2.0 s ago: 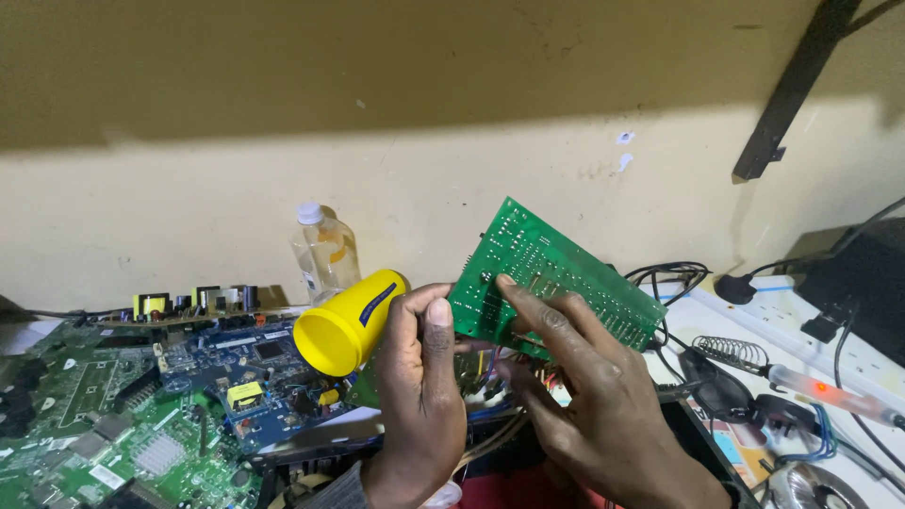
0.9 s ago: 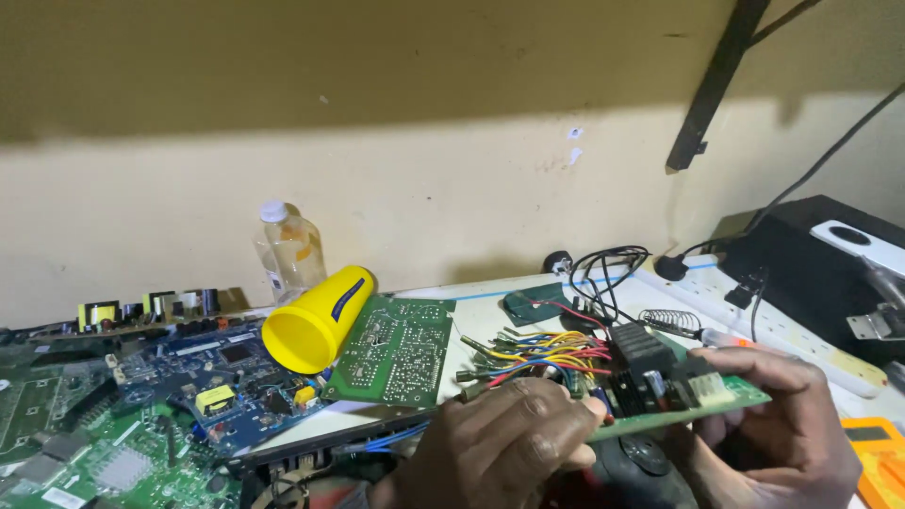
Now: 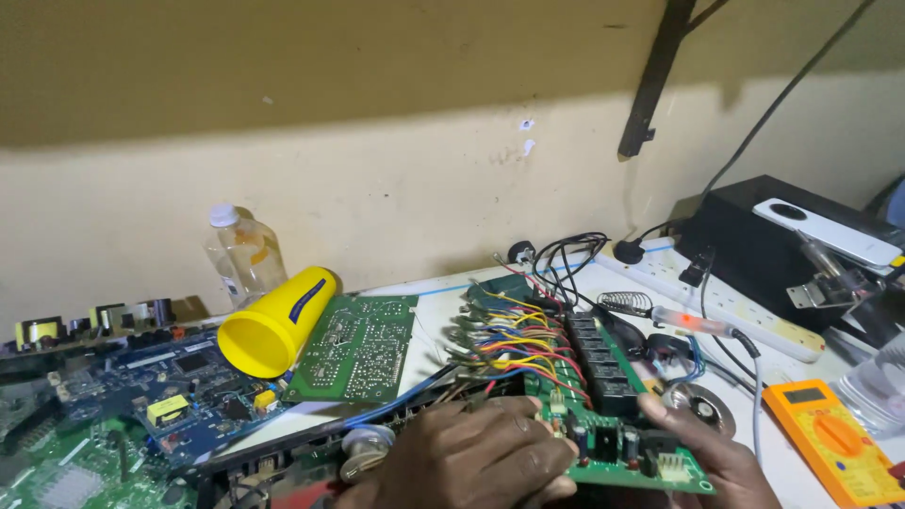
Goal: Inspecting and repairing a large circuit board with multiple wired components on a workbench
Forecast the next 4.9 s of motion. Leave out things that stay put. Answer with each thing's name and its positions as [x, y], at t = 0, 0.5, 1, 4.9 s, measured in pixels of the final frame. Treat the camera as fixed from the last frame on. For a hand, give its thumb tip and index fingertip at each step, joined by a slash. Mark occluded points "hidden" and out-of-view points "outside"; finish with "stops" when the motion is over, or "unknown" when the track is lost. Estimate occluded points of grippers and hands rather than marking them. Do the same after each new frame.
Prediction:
large green relay circuit board with wires: [587, 389] [640, 273] [566, 228] [446, 283]
left hand: [577, 476]/[566, 458] [536, 415]/[532, 375] [470, 342]/[419, 298] [417, 299]/[412, 284]
right hand: [664, 384]/[611, 359] [626, 397]/[619, 316] [547, 384]/[533, 308] [482, 447]/[485, 428]

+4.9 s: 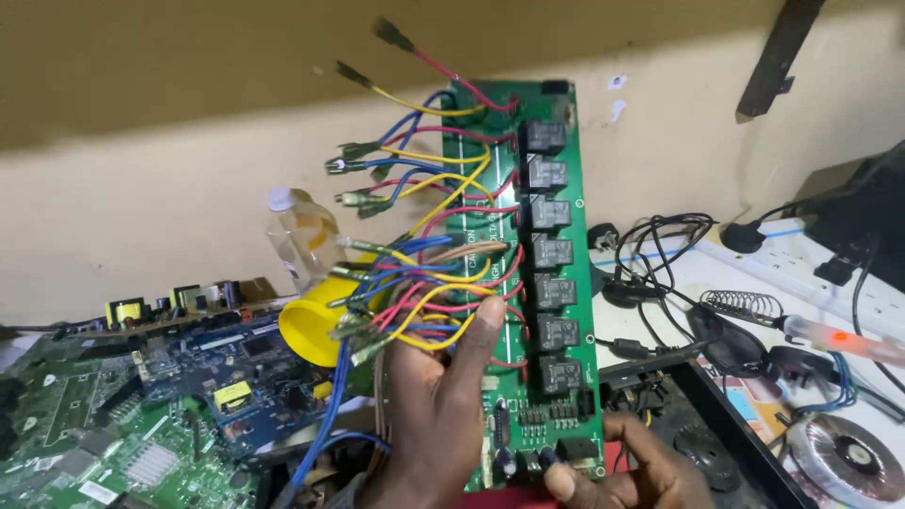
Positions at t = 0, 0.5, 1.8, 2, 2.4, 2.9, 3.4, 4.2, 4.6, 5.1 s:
large green relay circuit board with wires: [523, 276] [562, 289] [579, 235] [590, 225] [595, 222] [600, 222] stops
left hand: [490, 301]/[484, 279] [501, 234]/[487, 247] [526, 63]/[561, 80] [546, 61]/[567, 95] [552, 67]/[563, 108] [559, 65]/[583, 96] stops
right hand: [561, 466]/[565, 444] [647, 369]/[649, 275] [583, 217]/[593, 124] [567, 237]/[587, 128] [559, 253]/[598, 129] [560, 252]/[600, 122] stops

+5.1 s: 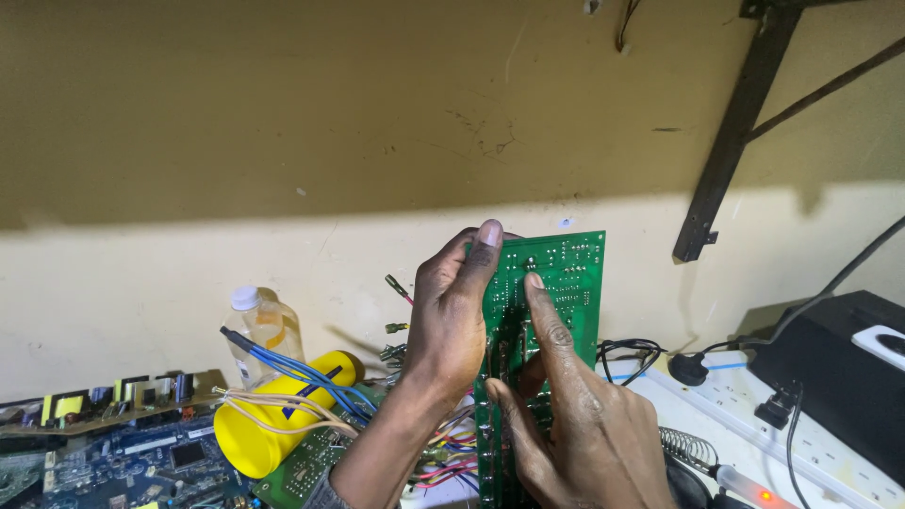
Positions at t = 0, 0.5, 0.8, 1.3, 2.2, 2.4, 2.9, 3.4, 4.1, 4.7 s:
large green relay circuit board with wires: [534, 365] [535, 364] [535, 364] [533, 365] [531, 369] [528, 366] [423, 351] [418, 363] [485, 373] [537, 372]
left hand: [492, 226]/[522, 250] [493, 227]/[522, 251] [492, 225]/[515, 259] [492, 228]/[518, 256] [465, 220]/[499, 247] [460, 213]/[490, 249] [386, 216]/[386, 281] [396, 221]/[391, 290] [422, 197]/[428, 265] [524, 221]/[514, 269]
right hand: [496, 389]/[537, 276] [506, 382]/[552, 272] [507, 380]/[556, 271] [522, 370]/[574, 266] [567, 331]/[562, 317] [561, 338]/[575, 315] [456, 412]/[438, 379] [433, 433]/[414, 405] [547, 370]/[564, 315] [605, 329]/[610, 290]

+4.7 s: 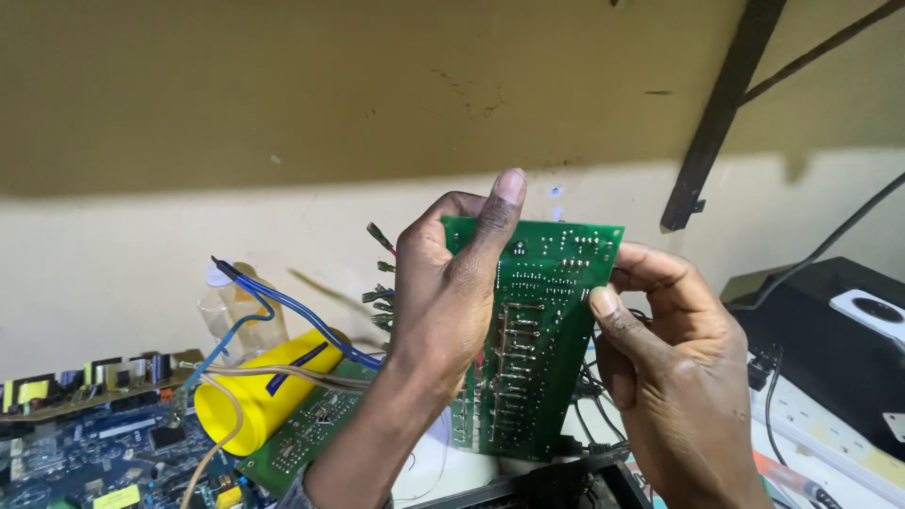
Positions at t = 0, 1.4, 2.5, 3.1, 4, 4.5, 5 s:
large green relay circuit board with wires: [526, 339] [512, 319] [505, 315] [472, 301] [429, 249] [394, 280] [344, 329]
left hand: [512, 180]/[502, 232] [506, 217]/[501, 183] [476, 205]/[487, 199] [421, 193]/[423, 186] [293, 186]/[293, 174] [262, 217]/[275, 214] [229, 226]/[231, 221]
right hand: [596, 294]/[600, 254] [606, 287]/[590, 253] [573, 321]/[551, 287] [560, 343]/[552, 338] [595, 321]/[584, 338] [557, 399]/[551, 356] [517, 433]/[519, 404]

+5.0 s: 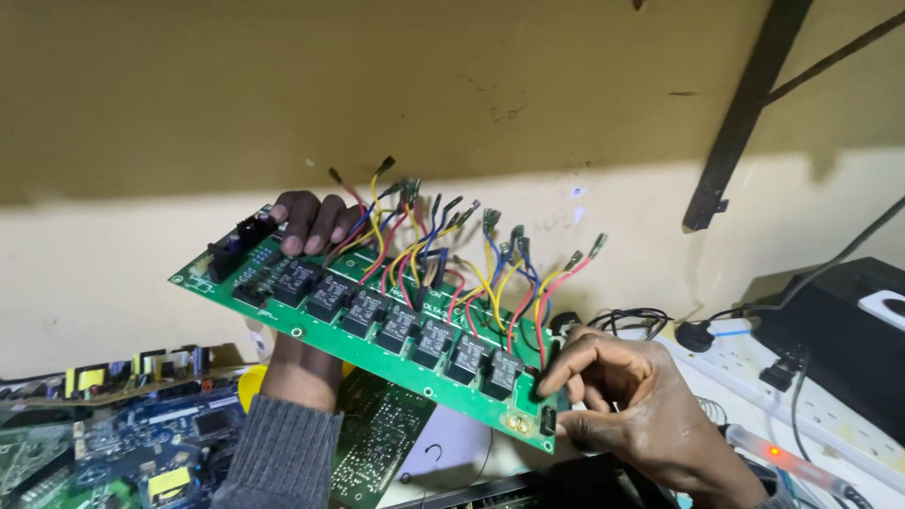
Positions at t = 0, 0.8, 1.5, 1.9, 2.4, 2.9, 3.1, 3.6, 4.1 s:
large green relay circuit board with wires: [379, 322] [368, 295] [587, 317] [611, 307] [607, 311] [601, 314] [596, 320] [625, 335] [641, 385]
yellow plastic cup: [254, 385] [254, 385] [254, 385] [254, 385] [320, 371] [362, 308] [358, 307] [346, 318] [286, 333]
left hand: [271, 225]/[275, 220] [246, 183]/[264, 162] [734, 304]/[724, 192] [421, 482]/[480, 428] [320, 422]/[268, 349] [361, 319]/[345, 279] [354, 326]/[347, 265] [327, 329]/[343, 275] [379, 442]/[421, 324]
right hand: [543, 424]/[545, 397] [577, 377]/[563, 346] [589, 349]/[642, 382] [581, 330]/[630, 384] [580, 340]/[638, 394] [583, 347]/[665, 391] [580, 352]/[662, 401] [623, 347]/[672, 429] [719, 325]/[654, 308]

